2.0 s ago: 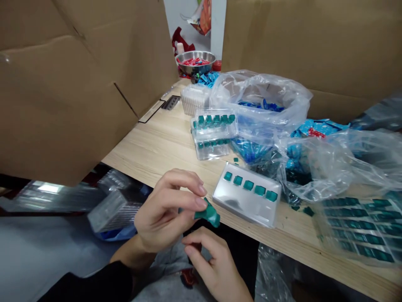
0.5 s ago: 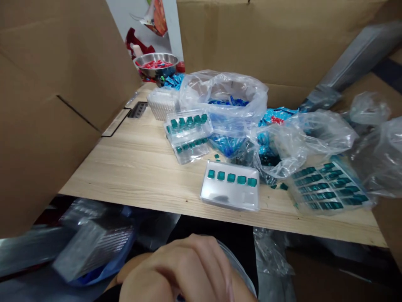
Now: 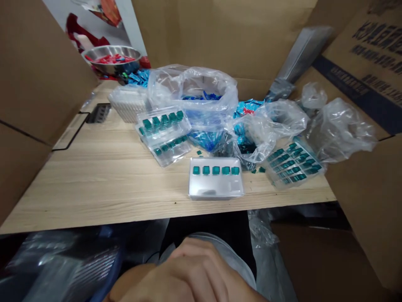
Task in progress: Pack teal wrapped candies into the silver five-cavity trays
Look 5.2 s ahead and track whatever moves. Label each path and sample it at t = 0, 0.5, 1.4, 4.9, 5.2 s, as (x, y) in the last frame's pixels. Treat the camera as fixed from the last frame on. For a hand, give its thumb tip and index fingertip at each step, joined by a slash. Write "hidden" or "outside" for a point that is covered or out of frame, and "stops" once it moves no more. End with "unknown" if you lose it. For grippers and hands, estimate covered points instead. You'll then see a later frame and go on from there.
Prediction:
stack of empty silver trays: (216, 181) (216, 181) (216, 181) (275, 193) (270, 180)

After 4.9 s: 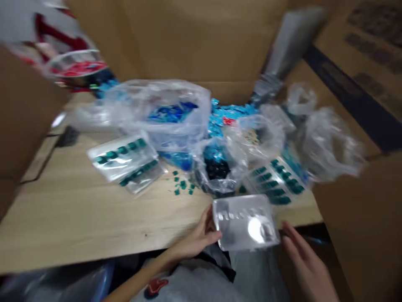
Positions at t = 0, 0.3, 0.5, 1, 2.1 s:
stack of empty silver trays: (245, 222) (229, 222) (231, 215) stops
stack of trays filled with teal candies: (128, 162) (128, 162) (128, 162) (119, 159) (119, 163)
left hand: (218, 231)/(213, 202) (161, 212)/(176, 205) (106, 214)/(123, 206) (104, 163)/(102, 153) (80, 177)/(75, 168)

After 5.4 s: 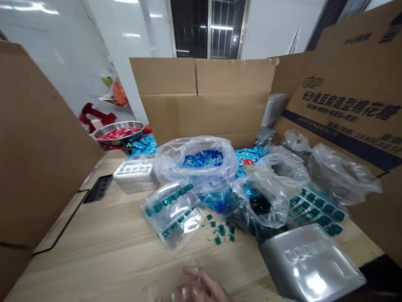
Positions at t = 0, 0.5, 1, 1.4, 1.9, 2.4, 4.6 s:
clear plastic tray lid: hidden outside outside outside (101, 298) (89, 255) (89, 255)

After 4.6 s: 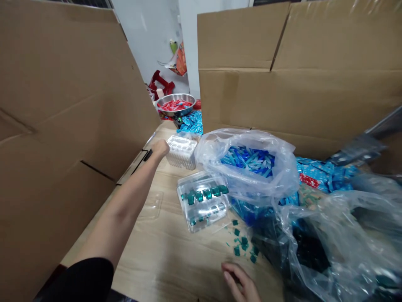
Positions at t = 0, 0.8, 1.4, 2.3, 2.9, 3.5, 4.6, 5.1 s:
clear plastic tray lid: hidden (152, 242) (171, 288) (145, 295) (131, 217) (132, 210) stops
clear plastic tray lid: hidden (145, 251) (171, 300) (179, 275) (182, 273) (155, 279) (114, 271) (106, 264)
left hand: (172, 143)/(167, 143) (122, 231)/(131, 216) (144, 278)/(150, 270) (111, 294)/(123, 274) (111, 221)/(108, 223) (137, 263)/(149, 246) (96, 256)/(97, 256) (149, 240)/(149, 229)
right hand: (225, 274)/(218, 272) (172, 248)/(170, 241) (181, 274)/(189, 278) (203, 249)/(207, 254) (199, 253)/(203, 255) (179, 252)/(184, 259) (179, 258)/(185, 255) (180, 262)/(184, 261)

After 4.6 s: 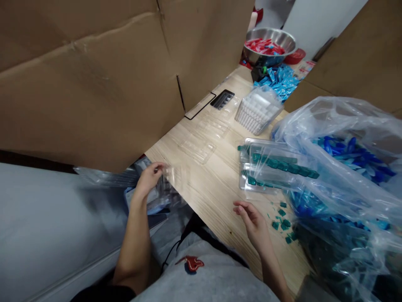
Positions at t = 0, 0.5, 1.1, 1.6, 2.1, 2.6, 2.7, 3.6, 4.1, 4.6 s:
clear plastic tray lid: (196, 147) (196, 147) (203, 145) (203, 155) (200, 145) (200, 149) (201, 152) (201, 151) (198, 154) (198, 154)
clear plastic tray lid: (174, 180) (174, 174) (175, 168) (182, 166) (184, 169) (184, 173) (184, 173) (184, 173) (191, 169) (186, 176)
left hand: (167, 165)/(166, 165) (201, 176)/(203, 168) (206, 161)/(208, 160) (177, 165)/(181, 166) (164, 171)/(164, 167) (198, 125)/(197, 124) (205, 121)/(202, 122) (190, 138)/(186, 130) (190, 156)/(183, 145) (221, 108)/(216, 104)
right hand: (238, 205)/(234, 204) (233, 207)/(230, 207) (231, 205)/(228, 205) (217, 166)/(222, 162) (209, 155)/(216, 154) (202, 167)/(202, 159) (202, 166)/(204, 162) (191, 178)/(194, 164) (203, 170)/(201, 164) (220, 178)/(216, 172)

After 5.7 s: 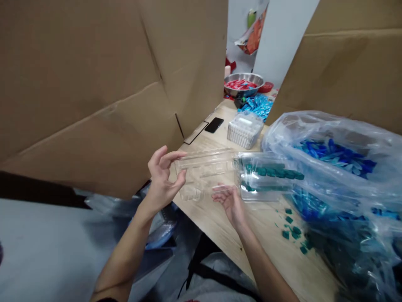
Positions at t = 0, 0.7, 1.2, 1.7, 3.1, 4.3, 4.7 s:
stack of trays filled with teal candies: (267, 175) (267, 175) (267, 175) (267, 175) (255, 181) (270, 174) outside
clear plastic tray lid: (206, 163) (214, 215) (214, 224) (212, 233) (209, 211) stops
left hand: (186, 170)/(166, 147) (194, 196)/(193, 187) (224, 188)/(224, 180) (227, 217)/(223, 211) (237, 164)/(236, 171) unknown
right hand: (234, 185)/(216, 185) (224, 232)/(234, 214) (230, 230)/(236, 218) (269, 219)/(269, 219) (275, 198)/(276, 202) (297, 182)/(293, 186) outside

